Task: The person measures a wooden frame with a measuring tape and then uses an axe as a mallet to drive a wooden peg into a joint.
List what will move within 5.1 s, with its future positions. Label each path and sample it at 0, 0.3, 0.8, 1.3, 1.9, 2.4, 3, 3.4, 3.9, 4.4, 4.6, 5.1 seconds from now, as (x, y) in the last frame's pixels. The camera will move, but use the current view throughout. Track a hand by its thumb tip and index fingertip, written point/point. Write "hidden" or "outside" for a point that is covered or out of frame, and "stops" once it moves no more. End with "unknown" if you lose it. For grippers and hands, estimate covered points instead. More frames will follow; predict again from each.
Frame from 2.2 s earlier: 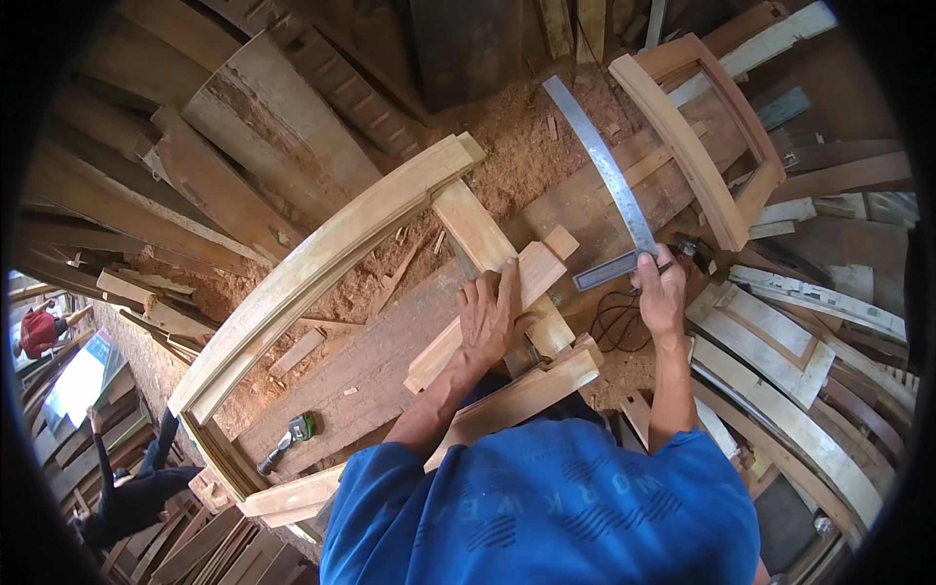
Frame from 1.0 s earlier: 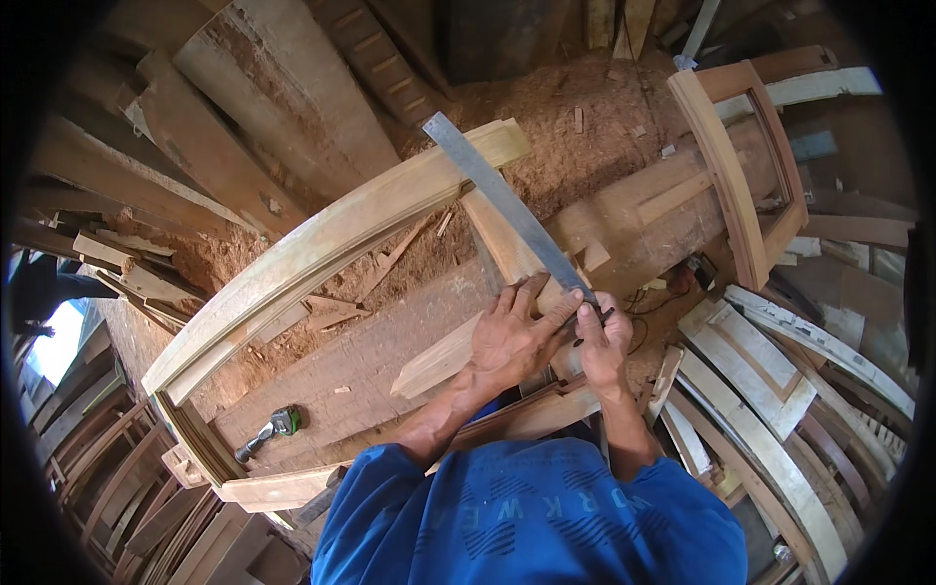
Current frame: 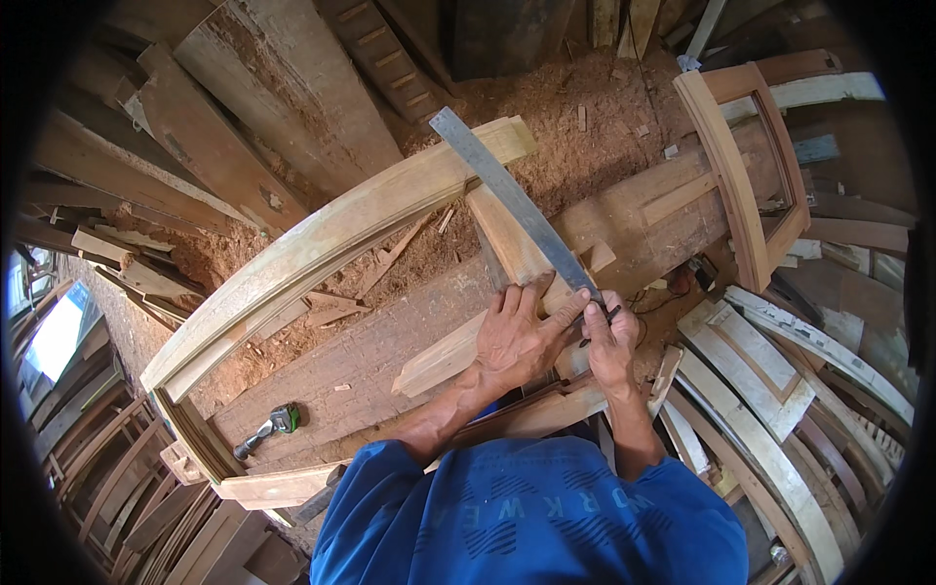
metal try square: (519, 208) (519, 208) (519, 208) (519, 206) (520, 205) (579, 193) (662, 251) (576, 286) (551, 279) (548, 261) (553, 252) (552, 249)
dark pencil: (605, 317) (605, 318) (653, 318) (635, 333) (644, 330) hidden hidden hidden (602, 307) (573, 283) stops
short wooden rail with tenons: (505, 322) (504, 322) (504, 322) (501, 320) (504, 320) (478, 323) (475, 309) (481, 308) stops
left hand: (566, 334)/(587, 293) (566, 333)/(587, 293) (563, 332)/(588, 290) (572, 332)/(586, 290) (562, 329)/(587, 288) (550, 310)/(540, 259) (515, 290)/(490, 262) (522, 328)/(521, 296) (505, 292)/(493, 246) (533, 309)/(537, 263) (540, 301)/(543, 255) (541, 300)/(546, 253)
right hand: (590, 302)/(583, 305) (590, 301)/(583, 303) (648, 296)/(650, 269) (622, 322)/(620, 303) (640, 326)/(636, 313) (617, 273)/(601, 274) (667, 273)/(664, 262) (554, 334)/(564, 314) (590, 310)/(602, 310) (556, 286)/(564, 249) (560, 279)/(567, 249) (565, 274)/(570, 252)

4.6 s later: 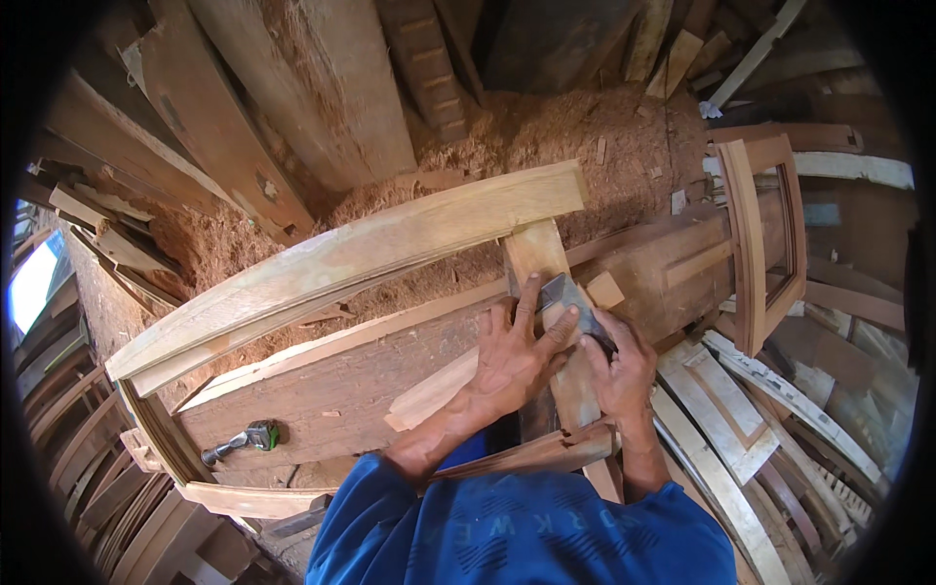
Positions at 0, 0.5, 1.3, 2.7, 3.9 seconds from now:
metal try square: (584, 310) (583, 307) (584, 307) (602, 337) (657, 308)
dark pencil: (603, 339) (604, 343) (601, 343) (635, 330) (665, 333)
short wooden rail with tenons: (505, 354) (504, 354) (505, 353) (508, 353) (521, 337)
left hand: (560, 356)/(574, 313) (562, 355)/(578, 312) (561, 356)/(575, 313) (564, 352)/(576, 309) (500, 382)/(476, 338)
right hand: (587, 339)/(600, 310) (593, 336)/(602, 314) (591, 336)/(598, 315) (621, 332)/(619, 316) (651, 320)/(642, 331)

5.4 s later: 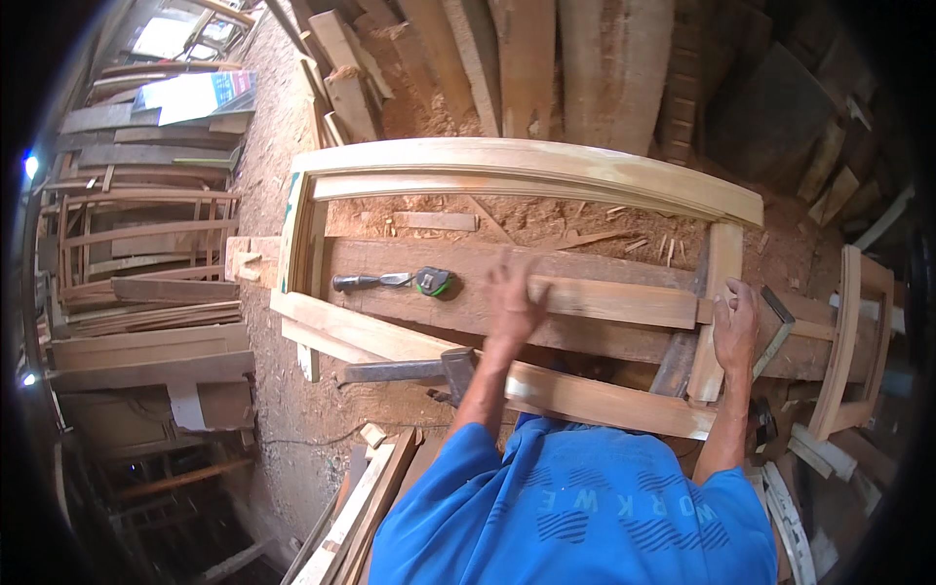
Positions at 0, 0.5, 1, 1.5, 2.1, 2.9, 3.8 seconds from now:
green and black tape measure: (434, 282) (455, 285) (604, 351) (716, 337) (741, 319) (740, 316) (753, 339)
left hand: (549, 293)/(537, 257) (470, 301)/(451, 270) (587, 333)/(601, 337) (525, 294)/(528, 296) (500, 286)/(495, 289) (500, 288)/(497, 290) (599, 301)/(592, 274)
right hand: (722, 298)/(730, 282) (585, 327)/(596, 284) (595, 367)/(600, 320) (710, 345)/(709, 318) (737, 330)/(734, 306) (737, 326)/(734, 302) (740, 345)/(745, 324)

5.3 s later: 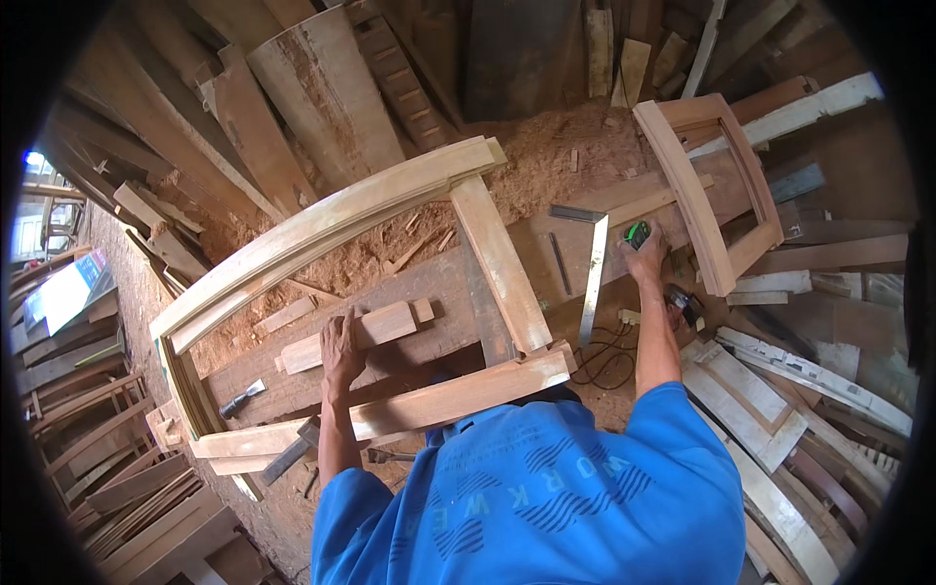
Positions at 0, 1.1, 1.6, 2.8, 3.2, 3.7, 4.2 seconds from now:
green and black tape measure: (636, 234) (603, 285) (591, 290) (646, 235) (643, 235) stops
axe with dark handle: (297, 449) (297, 449) (297, 449) (297, 449) (297, 449) (308, 443) (305, 385)
left hand: (365, 350)/(350, 309) (344, 287)/(352, 289) (353, 284)/(358, 288) (389, 344)/(364, 308) (370, 338)/(353, 312) (312, 450)/(302, 438) (339, 404)/(318, 379)
right hand: (622, 240)/(651, 220) (595, 301)/(593, 256) (583, 308)/(588, 262) (640, 219)/(654, 230) (614, 216)/(630, 207) (379, 415)/(390, 411) (313, 398)/(320, 386)

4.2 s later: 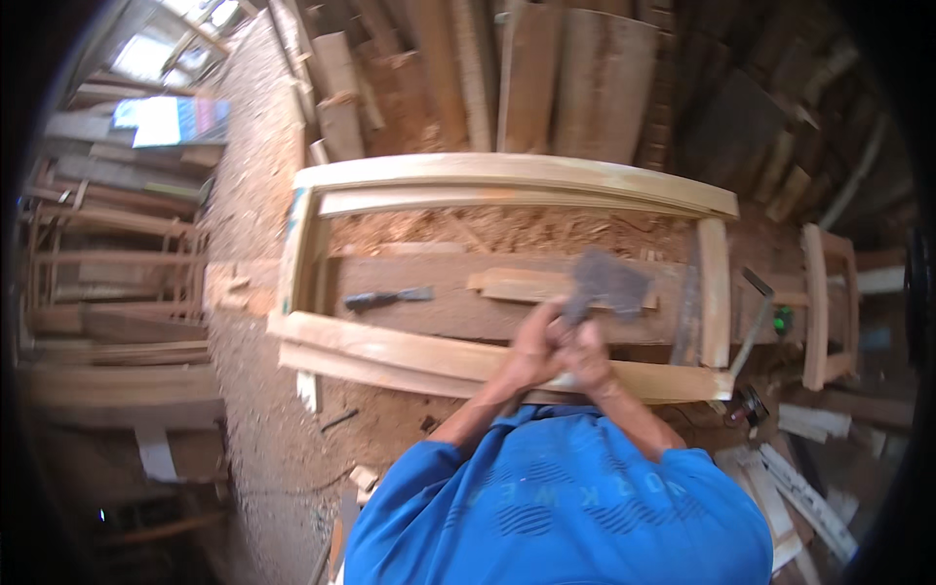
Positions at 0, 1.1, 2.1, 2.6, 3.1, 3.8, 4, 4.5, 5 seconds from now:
short wooden rail with tenons: (553, 288) (553, 288) (553, 288) (553, 288) (553, 288) (553, 288) (553, 288) (587, 239) (571, 302)
axe with dark handle: (582, 304) (717, 346) (724, 383) (723, 414) (721, 403) (803, 388) (797, 386) (784, 393) (780, 385)
chisel with round wooden handle: (386, 298) (449, 260) (671, 351) (690, 241) (682, 251) (668, 254) (667, 268) (532, 240) (538, 288)
left hand: (569, 343)/(564, 309) (451, 249)/(425, 228) (672, 344)/(681, 329) (699, 256)/(696, 258) (687, 266)/(684, 249) (687, 264)/(680, 253) (675, 286)/(681, 262) (592, 259)/(592, 239) (588, 313)/(597, 287)
right hand: (561, 324)/(554, 318) (700, 326)/(698, 320) (697, 372)/(687, 370) (708, 401)/(701, 403) (690, 405)/(685, 412) (774, 376)/(769, 378) (767, 378)/(763, 381) (750, 387)/(750, 386) (749, 379)/(747, 378)

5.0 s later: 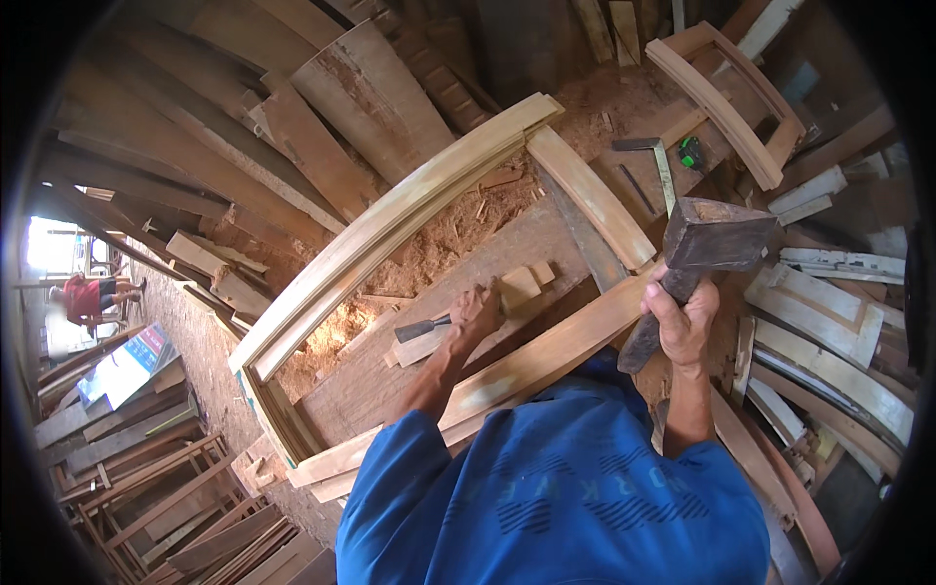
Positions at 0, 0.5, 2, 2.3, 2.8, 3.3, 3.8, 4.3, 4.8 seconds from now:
short wooden rail with tenons: (471, 313) (453, 301) (449, 293) stops
axe with dark handle: (689, 271) (675, 265) (721, 257) (717, 256) (724, 245) (723, 240) (716, 221) (711, 171) (562, 200)
chisel with round wooden handle: (439, 322) (427, 314) (493, 207) (507, 212) (499, 204) (503, 208) stops
left hand: (497, 306)/(490, 278) (486, 290)/(474, 255) (523, 188)/(514, 191) (535, 201)/(524, 198) (528, 194)/(518, 190) (532, 196)/(521, 194) (536, 201)/(525, 198) (530, 199)/(517, 199) (534, 200)/(527, 187)
right hand: (652, 285)/(653, 280) (630, 280)/(633, 280) (682, 246)/(691, 235) (676, 247)/(686, 235) (679, 236)/(688, 219) (679, 235)/(685, 209) (669, 213)/(677, 192) (653, 155)/(659, 143) (565, 210)/(575, 198)

